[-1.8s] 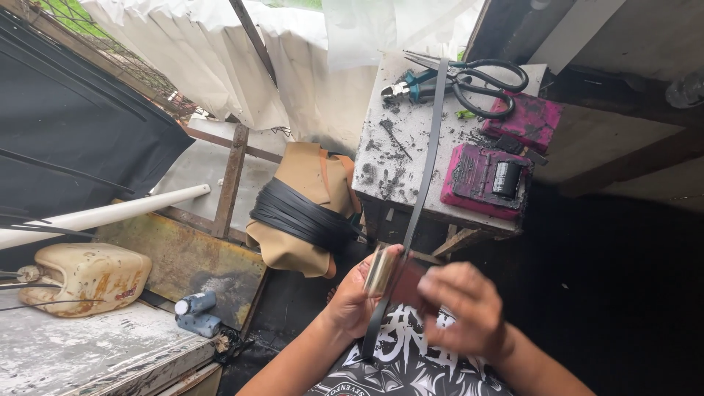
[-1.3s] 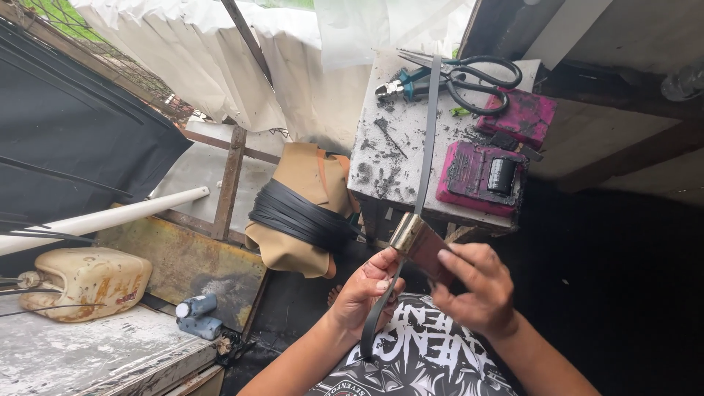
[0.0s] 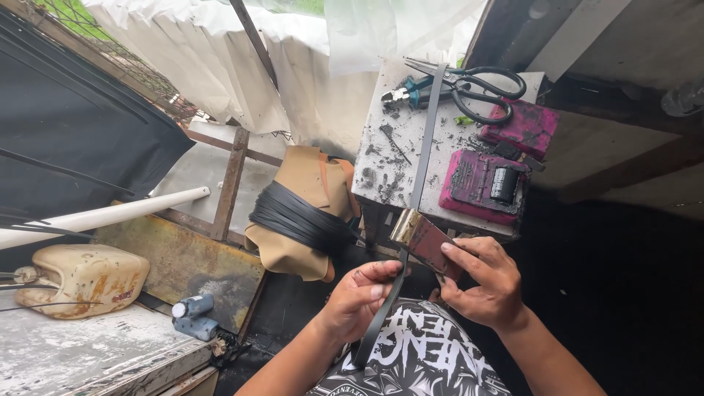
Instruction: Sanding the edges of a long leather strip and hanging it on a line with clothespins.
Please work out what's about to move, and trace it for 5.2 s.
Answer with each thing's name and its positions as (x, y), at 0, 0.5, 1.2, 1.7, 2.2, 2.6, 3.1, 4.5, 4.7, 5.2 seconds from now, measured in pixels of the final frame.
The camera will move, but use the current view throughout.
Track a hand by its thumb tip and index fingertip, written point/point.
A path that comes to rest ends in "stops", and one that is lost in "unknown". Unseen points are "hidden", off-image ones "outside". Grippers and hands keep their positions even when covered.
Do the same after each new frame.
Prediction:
long black leather strip: (416, 198) (413, 216) (412, 215) (414, 217) (424, 197) (421, 219) (421, 210) (405, 214) (407, 216) (419, 223)
reddish-brown sanding block: (426, 242) (384, 307) (394, 282) (381, 309) (423, 238) (408, 278) (423, 254) (389, 301) (405, 272) (388, 311)
left hand: (385, 293)/(397, 266) (384, 289)/(397, 256) (381, 293)/(395, 262) (383, 292)/(397, 255) (389, 282)/(395, 254) (380, 281)/(401, 256) (384, 298)/(400, 260) (380, 283)/(387, 269) (380, 292)/(392, 263) (382, 284)/(402, 252)
right hand: (449, 271)/(448, 249) (422, 318)/(415, 300) (430, 291)/(421, 276) (422, 320)/(413, 304) (440, 271)/(443, 247) (433, 310)/(429, 286) (437, 293)/(437, 275) (421, 322)/(414, 300) (432, 296)/(428, 276) (423, 320)/(415, 300)

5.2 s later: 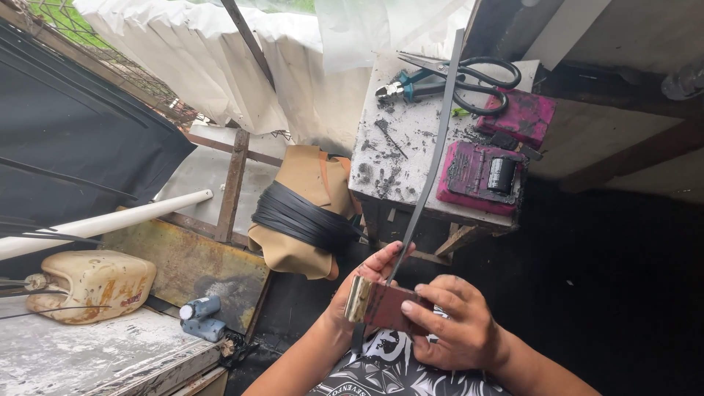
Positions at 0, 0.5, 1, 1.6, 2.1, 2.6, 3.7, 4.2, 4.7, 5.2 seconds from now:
long black leather strip: (416, 218) (416, 213) (413, 213) (418, 211) (416, 216) (420, 217) (418, 200) (417, 211) (429, 209) (412, 215)
reddish-brown sanding block: (386, 306) (409, 261) (409, 264) (415, 254) (394, 306) (403, 284) (412, 235) (390, 288) (424, 243) (380, 300)
left hand: (380, 280)/(400, 247) (380, 283)/(398, 248) (380, 297)/(397, 252) (384, 279)/(402, 249) (386, 267)/(404, 247) (383, 283)/(401, 254) (379, 279)/(396, 248) (387, 277)/(399, 247) (383, 294)/(395, 268) (377, 295)/(390, 261)
right hand: (421, 314)/(412, 294) (431, 299)/(425, 278) (436, 292)/(430, 270) (441, 290)/(435, 267) (429, 311)/(423, 292) (435, 308)/(429, 287) (436, 273)/(434, 251) (423, 308)/(418, 286) (433, 287)/(435, 266) (418, 306)/(409, 289)

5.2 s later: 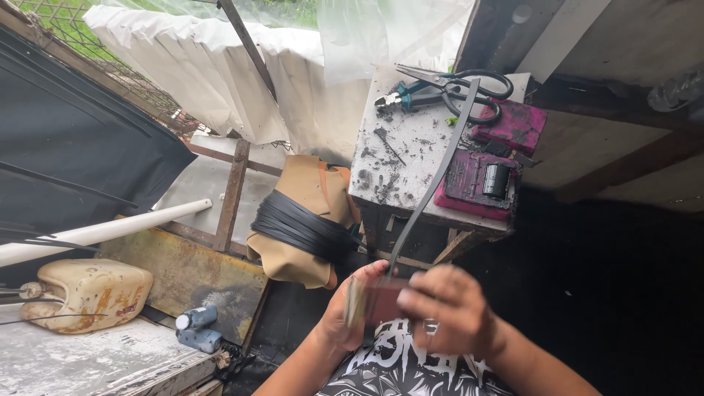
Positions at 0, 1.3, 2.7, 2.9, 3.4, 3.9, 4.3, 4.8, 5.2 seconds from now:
long black leather strip: (411, 220) (403, 218) (401, 217) (393, 220) (396, 221) (398, 230) (392, 236) (405, 217) (388, 240)
reddish-brown sanding block: (381, 301) (389, 280) (403, 244) (382, 283) (378, 299) (392, 267) (371, 312) (405, 246) (386, 277)
left hand: (377, 298)/(389, 265) (370, 284)/(388, 248) (375, 284)/(379, 264) (372, 283)/(380, 259) (372, 275)/(383, 246) (371, 275)/(386, 251) (371, 282)/(385, 251) (369, 288)/(380, 261) (372, 283)/(381, 255)
right hand: (418, 307)/(409, 290) (418, 306)/(411, 283) (420, 281)/(416, 266) (417, 293)/(408, 276) (412, 304)/(402, 285) (418, 294)/(410, 274) (403, 315)/(395, 295) (424, 270)/(422, 249) (419, 286)/(411, 271)

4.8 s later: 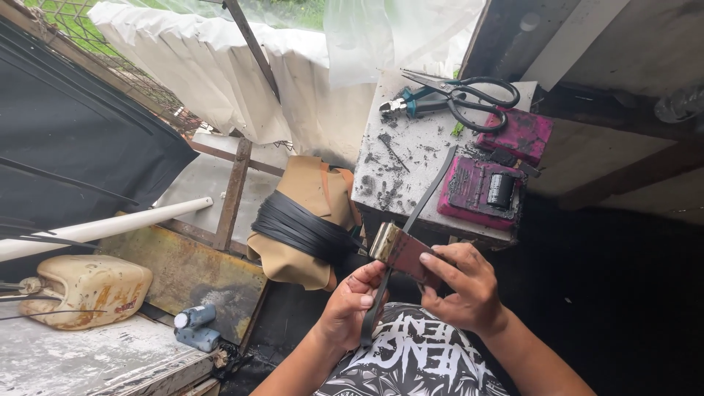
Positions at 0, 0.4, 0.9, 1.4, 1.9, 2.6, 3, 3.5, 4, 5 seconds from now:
long black leather strip: (408, 224) (390, 247) (392, 245) (385, 282) (388, 269) (390, 257) (399, 233) (395, 257) (392, 264) (387, 283)
reddish-brown sanding block: (408, 254) (388, 287) (376, 309) (408, 255) (416, 248) (386, 290) (401, 271) (384, 302) (394, 282) (407, 272)
left hand: (371, 296)/(382, 268) (374, 291)/(383, 262) (377, 289)/(385, 260) (375, 293)/(383, 272) (376, 294)/(386, 264) (375, 290)/(386, 256) (377, 283)/(388, 266) (375, 289)/(389, 255) (367, 287)/(391, 257) (378, 295)/(393, 260)
right hand: (427, 279)/(426, 258) (421, 296)/(414, 281) (414, 312)/(406, 297) (428, 283)/(423, 262) (429, 285)/(426, 267) (416, 308)/(410, 291) (425, 297)/(421, 273) (419, 305)/(412, 290) (418, 304)/(415, 285) (431, 292)/(428, 274)

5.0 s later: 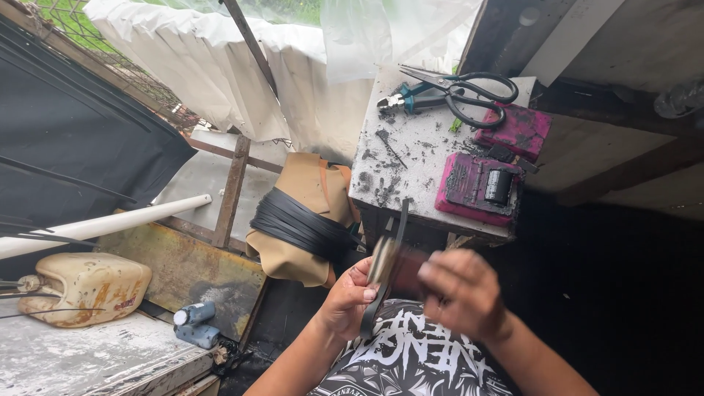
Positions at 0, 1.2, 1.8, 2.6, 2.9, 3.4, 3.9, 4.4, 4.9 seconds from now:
long black leather strip: (385, 280) (383, 284) (386, 286) (398, 262) (398, 263) (399, 266) (384, 280) (409, 265) (478, 291)
reddish-brown sanding block: (405, 270) (414, 241) (417, 237) (397, 297) (400, 297) (393, 298) (512, 86) (483, 92) (483, 92)
left hand: (375, 293)/(391, 258) (375, 287)/(389, 259) (376, 293)/(391, 262) (388, 281)/(395, 247) (385, 283)/(399, 247) (390, 290)/(399, 259) (378, 284)/(387, 250) (405, 265)/(406, 241) (488, 291)/(492, 287)
right hand: (429, 290)/(426, 272) (432, 276)/(427, 257) (434, 279)/(431, 256) (435, 301)/(425, 283) (441, 299)/(428, 282) (436, 312)/(425, 292) (521, 122)/(538, 88) (471, 214)/(464, 203) (495, 334)/(464, 310)

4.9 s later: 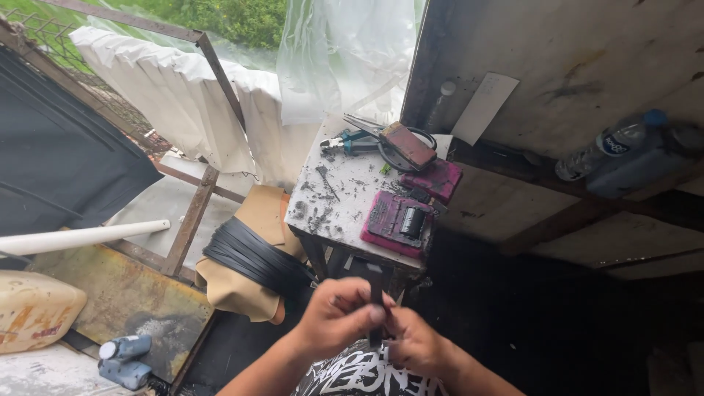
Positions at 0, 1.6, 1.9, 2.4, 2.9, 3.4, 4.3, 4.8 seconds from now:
long black leather strip: (376, 308) (382, 302) (418, 306) (434, 321) (484, 319) (424, 333) (305, 191) (360, 196)
left hand: (382, 306)/(388, 305) (257, 269)/(274, 266) (210, 260)/(222, 264) (201, 292)/(207, 292) (279, 349)/(277, 353) (424, 345)/(440, 342) (311, 177)/(315, 166) (352, 195)/(352, 190)
right hand: (384, 347)/(368, 328) (547, 348)/(546, 361) (629, 353)/(624, 352) (699, 344)/(697, 333) (610, 325)/(608, 311) (429, 377)/(422, 353) (397, 203)/(392, 201) (415, 203)/(404, 202)

